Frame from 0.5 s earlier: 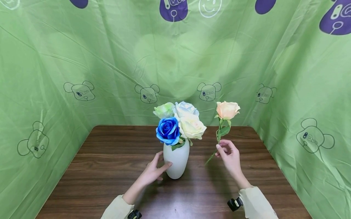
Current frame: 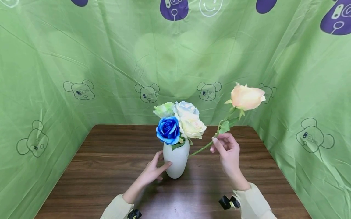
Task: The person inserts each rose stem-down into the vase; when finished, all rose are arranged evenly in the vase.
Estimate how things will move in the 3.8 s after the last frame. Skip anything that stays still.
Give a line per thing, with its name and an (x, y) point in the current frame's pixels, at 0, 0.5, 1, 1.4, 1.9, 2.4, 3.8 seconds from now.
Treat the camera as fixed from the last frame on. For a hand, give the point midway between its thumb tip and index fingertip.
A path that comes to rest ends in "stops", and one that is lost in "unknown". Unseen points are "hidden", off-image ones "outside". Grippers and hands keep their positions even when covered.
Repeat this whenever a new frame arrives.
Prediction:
peach rose: (245, 101) (224, 91) (191, 105) (195, 101) (183, 107) (197, 109) (182, 128)
right hand: (215, 139) (195, 132) (180, 140) (181, 137) (176, 142) (183, 142) (181, 146)

